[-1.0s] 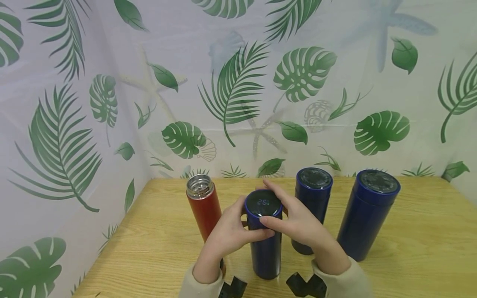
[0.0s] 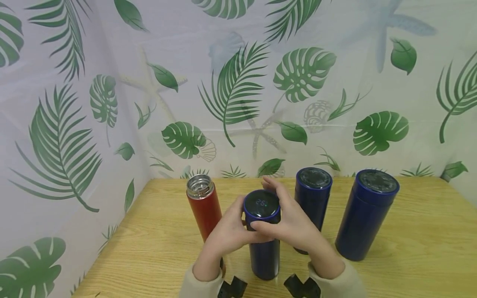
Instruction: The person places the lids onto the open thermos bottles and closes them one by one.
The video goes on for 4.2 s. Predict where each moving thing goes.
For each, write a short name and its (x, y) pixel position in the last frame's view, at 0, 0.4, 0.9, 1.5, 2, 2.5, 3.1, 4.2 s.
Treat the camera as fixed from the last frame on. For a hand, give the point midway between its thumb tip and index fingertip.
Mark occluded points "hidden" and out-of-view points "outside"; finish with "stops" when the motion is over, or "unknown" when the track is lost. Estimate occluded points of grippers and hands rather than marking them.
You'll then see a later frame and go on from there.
slim blue thermos bottle: (265, 248) (265, 248) (266, 238) (263, 226) (259, 221) (258, 220) stops
blue lid with black display top: (262, 208) (263, 208) (264, 202) (262, 196) (256, 191) (253, 187) (256, 184) (256, 184)
left hand: (271, 210) (272, 210) (273, 205) (269, 199) (265, 193) (261, 190) (260, 189) (261, 225)
right hand: (264, 194) (265, 197) (267, 194) (268, 189) (271, 190) (272, 188) (273, 189) (282, 208)

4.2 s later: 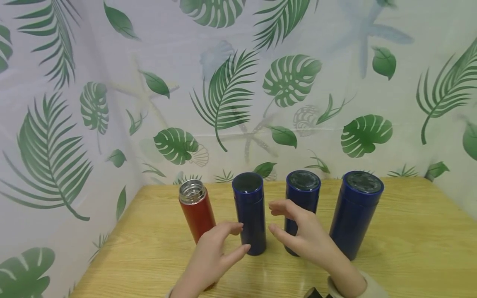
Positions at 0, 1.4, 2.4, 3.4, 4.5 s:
left hand: (253, 228) (201, 217) (199, 211) (194, 205) (202, 195)
right hand: (273, 210) (239, 228) (209, 242) (202, 264) (214, 260)

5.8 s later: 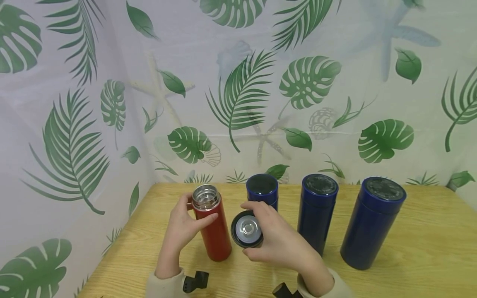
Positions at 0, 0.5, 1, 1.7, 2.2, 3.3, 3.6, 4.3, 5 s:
red thermos bottle: (212, 223) (226, 238) (246, 251) (257, 262) (258, 263) stops
red lid with steel top: (247, 230) (263, 223) (278, 220) (263, 219) (255, 225) stops
left hand: (218, 199) (231, 212) (251, 224) (263, 228) (263, 221) (266, 223) stops
right hand: (250, 221) (266, 214) (276, 211) (263, 209) (253, 219) (258, 209) (258, 207) (264, 204) (261, 207)

